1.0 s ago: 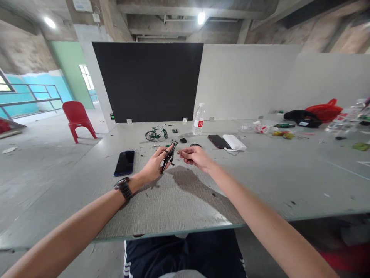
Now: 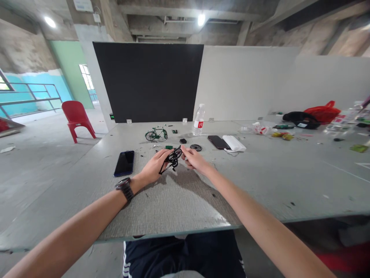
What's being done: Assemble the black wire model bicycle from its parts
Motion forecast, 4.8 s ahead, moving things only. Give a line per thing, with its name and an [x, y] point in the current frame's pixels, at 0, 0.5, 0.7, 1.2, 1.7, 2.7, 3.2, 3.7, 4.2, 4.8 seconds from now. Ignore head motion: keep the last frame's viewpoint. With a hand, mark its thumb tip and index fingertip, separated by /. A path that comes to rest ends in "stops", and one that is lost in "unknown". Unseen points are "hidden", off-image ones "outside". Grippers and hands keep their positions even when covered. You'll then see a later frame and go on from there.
black model bicycle: [172, 159] [171, 156] [169, 155] [164, 151] [165, 149] [163, 152] stops
small screwdriver: hidden hidden hidden hidden hidden [180, 159] [185, 155] [207, 154] [227, 153] hidden
left hand: [167, 162]/[175, 149] [168, 160]/[168, 145] [173, 166]/[173, 155] [171, 156]/[173, 156] [167, 152]/[170, 154] [167, 150]/[169, 153] stops

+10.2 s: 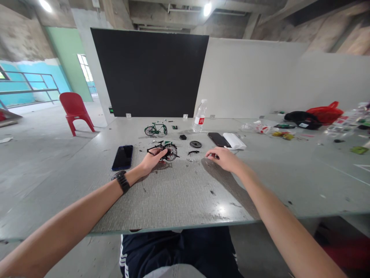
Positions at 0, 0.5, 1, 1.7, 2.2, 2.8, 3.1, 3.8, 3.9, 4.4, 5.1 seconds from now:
small screwdriver: [216, 156] [214, 156] hidden hidden hidden hidden hidden hidden hidden [175, 150] [176, 150]
left hand: [168, 149]/[169, 153] [168, 149]/[168, 154] [165, 147]/[167, 149] [166, 147]/[168, 148] [167, 148]/[168, 148] [167, 148]/[169, 148] [168, 148]/[169, 148] [167, 149]/[167, 146] stops
right hand: [208, 157]/[206, 158] [207, 157]/[208, 159] [176, 147]/[176, 149] [173, 150]/[172, 150] [173, 150]/[173, 151] [173, 151]/[173, 152] [173, 150]/[173, 152] [174, 151]/[170, 151] stops

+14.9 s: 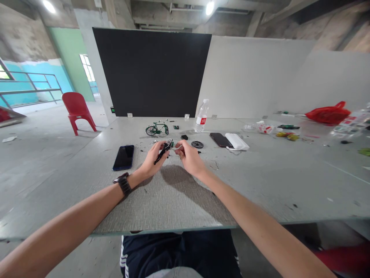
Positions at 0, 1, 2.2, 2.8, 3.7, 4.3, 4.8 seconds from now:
left hand: [168, 152]/[169, 144] [169, 153]/[170, 144] [165, 145]/[164, 147] [166, 147]/[168, 150] [164, 143]/[166, 149] stops
right hand: [178, 149]/[176, 149] [175, 150]/[175, 152] [175, 148]/[177, 149] [177, 145]/[178, 147] [168, 155]/[169, 152] [168, 156]/[167, 156] [169, 155]/[168, 155]

